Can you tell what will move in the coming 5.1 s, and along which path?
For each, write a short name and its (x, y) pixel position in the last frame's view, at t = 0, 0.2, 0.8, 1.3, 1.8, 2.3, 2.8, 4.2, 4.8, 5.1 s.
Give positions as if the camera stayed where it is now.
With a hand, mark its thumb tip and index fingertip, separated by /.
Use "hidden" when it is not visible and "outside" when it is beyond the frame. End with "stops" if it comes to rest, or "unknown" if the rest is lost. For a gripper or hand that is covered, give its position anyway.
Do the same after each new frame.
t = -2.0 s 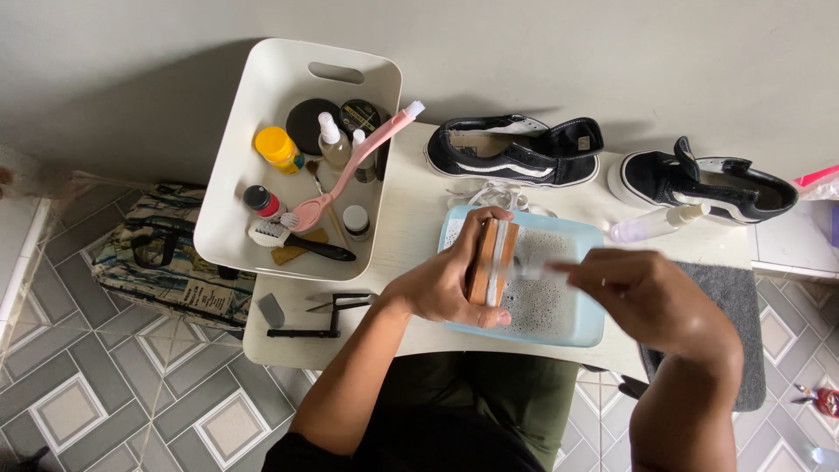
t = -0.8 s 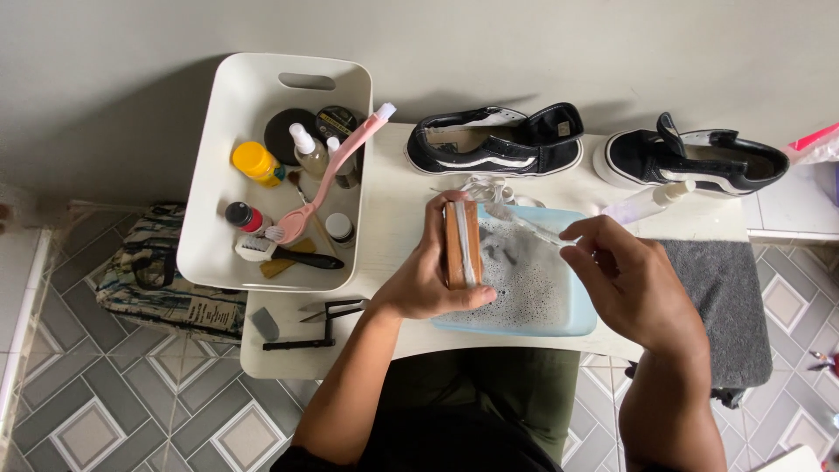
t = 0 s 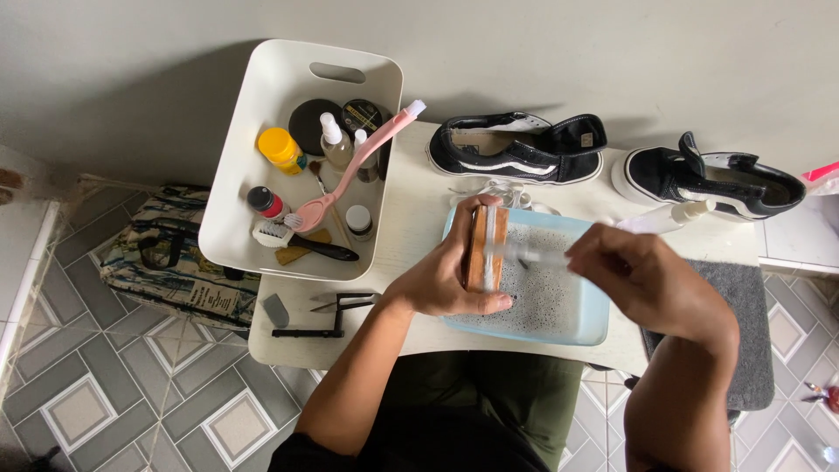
wooden brush block: (485, 249) (489, 251) (490, 252) (488, 256) (483, 254) (495, 288) (488, 268) (492, 234) stops
clear toothbrush: (553, 260) (565, 235) (559, 220) (501, 189) (521, 150) (529, 111) (560, 186) (533, 274) (549, 266) (556, 232)
white shoelace: (490, 249) (494, 251) (494, 252) (493, 255) (491, 245) (519, 240) (502, 255) (499, 235) stops
left hand: (503, 302)/(502, 213) (507, 305)/(504, 209) (510, 306)/(506, 210) (499, 317)/(501, 199) (494, 334)/(501, 191) (488, 363)/(529, 228) (501, 338)/(506, 222) (516, 321)/(495, 183) (513, 298)/(509, 194) (508, 295)/(506, 194)
right hand: (577, 268)/(572, 274) (588, 245)/(586, 247) (581, 233)/(565, 229) (499, 220)/(505, 233) (510, 177)/(496, 174) (521, 150)/(507, 144) (535, 232)/(529, 216) (507, 291)/(503, 299) (569, 278)/(550, 256) (577, 245)/(561, 226)

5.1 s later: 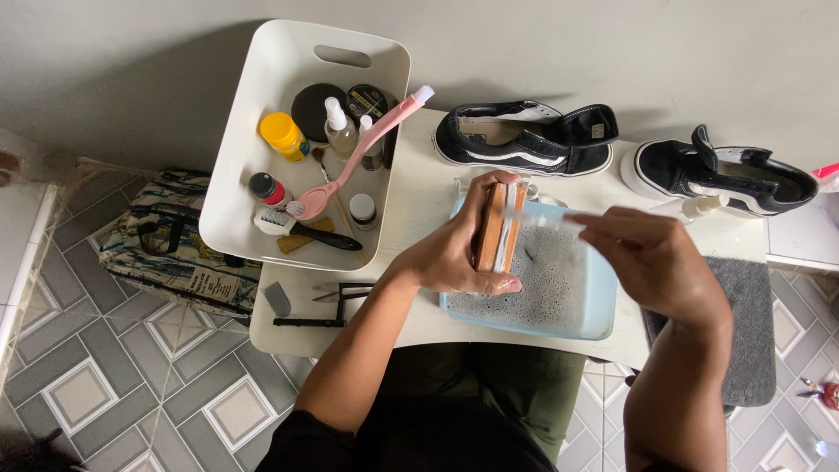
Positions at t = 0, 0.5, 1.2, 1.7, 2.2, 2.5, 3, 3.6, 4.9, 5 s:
wooden brush block: (499, 229) (500, 231) (500, 234) (497, 236) (496, 235) (494, 242) (493, 246) (492, 240) (487, 225) (488, 221)
clear toothbrush: (564, 223) (571, 228) (564, 238) (567, 222) (569, 184) (535, 171) (532, 172) (541, 158) (576, 227) (564, 253)
left hand: (515, 287)/(513, 183) (510, 291)/(517, 185) (512, 293)/(518, 194) (508, 294)/(515, 190) (506, 299)/(511, 177) (503, 306)/(517, 185) (499, 314)/(517, 189) (504, 324)/(512, 169) (511, 306)/(496, 174) (514, 299)/(492, 165)
right hand: (585, 237)/(568, 217) (601, 238)/(580, 222) (596, 250)/(572, 233) (590, 227)/(577, 228) (541, 214)/(533, 194) (507, 195)/(487, 183) (517, 206)/(501, 201) (508, 164)/(499, 172) (538, 249)/(534, 244) (520, 282)/(519, 269)

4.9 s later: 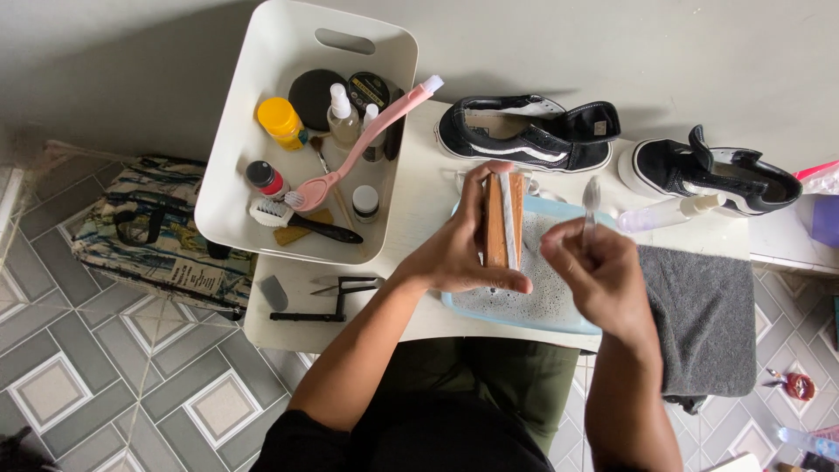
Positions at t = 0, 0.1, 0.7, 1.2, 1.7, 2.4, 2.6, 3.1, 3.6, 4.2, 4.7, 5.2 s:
wooden brush block: (502, 222) (503, 217) (503, 214) (508, 225) (511, 225) (510, 232) (511, 235) (498, 182) (433, 165) (511, 225) (502, 240) (513, 249)
clear toothbrush: (587, 226) (573, 251) (537, 266) (579, 263) (564, 224) (574, 229) (557, 258) (549, 196) (509, 163) (553, 266) (554, 282) (575, 281)
white shoelace: (509, 222) (510, 219) (507, 215) (514, 225) (516, 225) (517, 232) (518, 235) (506, 181) (440, 165) (522, 225) (513, 239) (526, 246)
left hand: (526, 304)/(511, 170) (529, 297)/(508, 161) (531, 281)/(505, 154) (525, 291)/(522, 175) (526, 288)/(525, 178) (524, 292)/(527, 186) (525, 297)/(529, 186) (520, 249)/(514, 128) (470, 227)/(444, 117) (531, 288)/(527, 186) (531, 309)/(516, 196) (540, 316)/(531, 206)
right hand: (548, 247)/(544, 242) (528, 279)/(526, 266) (505, 290)/(496, 300) (604, 269)/(586, 264) (594, 233)/(576, 222) (595, 226)/(589, 230) (583, 256)/(572, 265) (573, 192)/(569, 201) (527, 161)/(526, 163) (566, 269)/(564, 271) (576, 288)/(571, 293) (595, 285)/(590, 289)

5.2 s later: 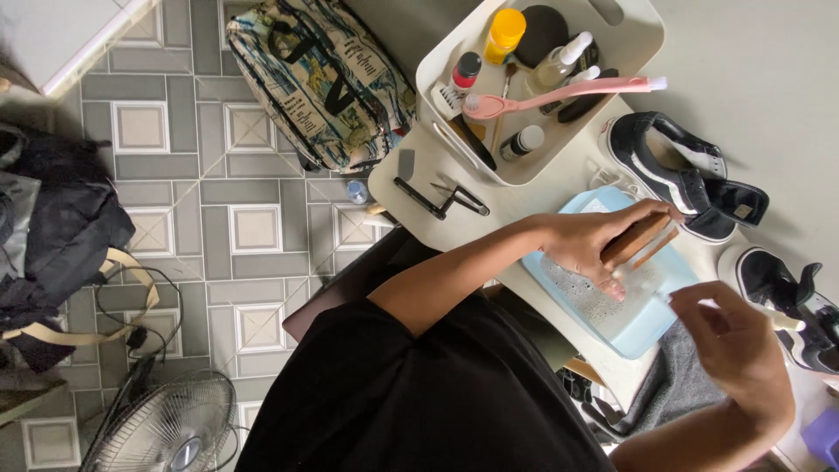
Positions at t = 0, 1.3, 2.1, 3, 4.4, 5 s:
wooden brush block: (638, 240) (647, 226) (678, 252) (676, 278) (664, 236) (682, 238)
clear toothbrush: (662, 296) (701, 246) (733, 227) (766, 237) (721, 257) (686, 293)
white shoelace: (652, 244) (652, 230) (672, 255) (688, 268) (669, 241) (691, 242)
left hand: (621, 302)/(681, 216) (633, 280)/(682, 199) (665, 310)/(734, 221) (642, 336)/(728, 246) (643, 290)/(703, 207) (654, 297)/(720, 211)
right hand: (678, 309)/(671, 309) (714, 254)/(703, 252) (692, 229)/(683, 210) (734, 224)/(717, 217) (735, 283)/(728, 274) (700, 310)/(686, 301)

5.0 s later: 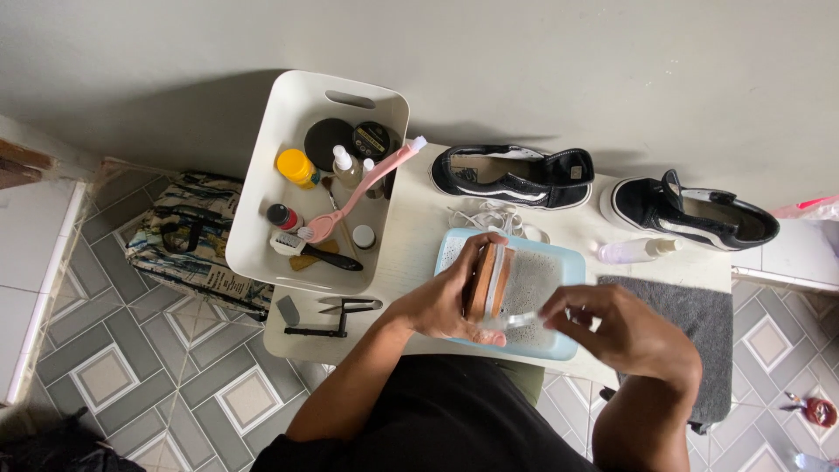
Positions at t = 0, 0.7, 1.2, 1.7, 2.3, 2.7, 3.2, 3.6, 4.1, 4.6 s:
wooden brush block: (488, 283) (490, 290) (497, 296) (502, 315) (488, 295) (498, 258) (506, 239) (508, 245) (499, 268) (497, 284)
clear toothbrush: (531, 317) (531, 236) (520, 227) (547, 193) (540, 201) (556, 285) (561, 283) (537, 281) (540, 297) (532, 314)
white shoelace: (496, 282) (496, 289) (504, 293) (520, 294) (495, 296) (507, 258) (513, 239) (516, 247) (506, 268) (505, 284)
left hand: (497, 347)/(502, 243) (506, 355)/(513, 236) (501, 373)/(520, 239) (487, 387)/(531, 262) (491, 363)/(508, 242) (519, 326)/(503, 201) (537, 309)/(496, 175) (538, 314)/(504, 181) (517, 325)/(508, 216) (500, 349)/(507, 240)
right hand: (547, 328)/(536, 324) (515, 262)/(491, 244) (502, 242)/(492, 250) (540, 220)/(525, 222) (565, 227)/(542, 209) (528, 318)/(522, 296) (522, 300)/(525, 300) (511, 291)/(508, 317) (560, 312)/(542, 298) (556, 322)/(530, 311)

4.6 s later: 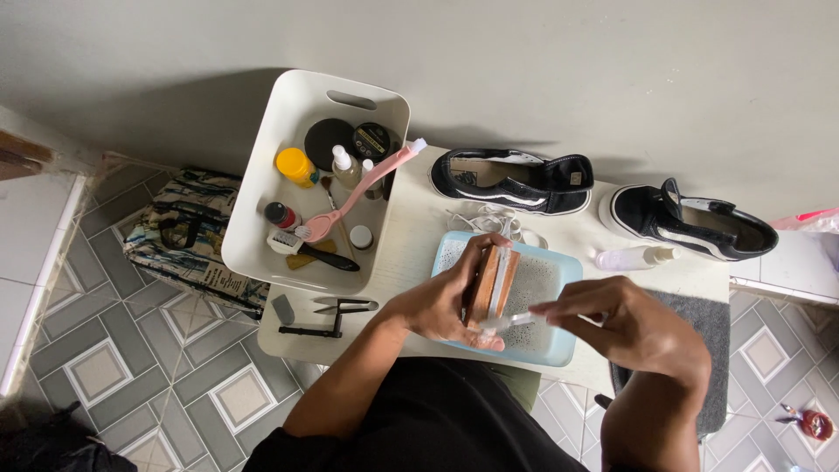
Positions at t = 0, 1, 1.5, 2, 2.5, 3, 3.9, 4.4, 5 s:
wooden brush block: (492, 286) (490, 285) (489, 288) (494, 294) (494, 307) (503, 312) (486, 285) stops
clear toothbrush: (527, 317) (538, 287) (545, 274) (575, 230) (534, 231) (572, 191) (540, 269) (543, 270) (522, 323)
white shoelace: (499, 286) (496, 285) (495, 288) (502, 293) (504, 303) (519, 283) (492, 286) stops
left hand: (494, 352)/(502, 242) (495, 348)/(505, 241) (494, 350)/(504, 241) (496, 360)/(512, 242) (493, 389)/(522, 239) (495, 395)/(518, 242) (494, 347)/(501, 246) (495, 345)/(497, 240) (493, 348)/(496, 243)
right hand: (550, 325)/(525, 314) (563, 302)/(541, 287) (564, 289)/(546, 273) (545, 261)/(544, 256) (518, 246)/(508, 243) (544, 210)/(534, 206) (566, 285)/(550, 277) (569, 288)/(550, 270) (557, 333)/(523, 320)

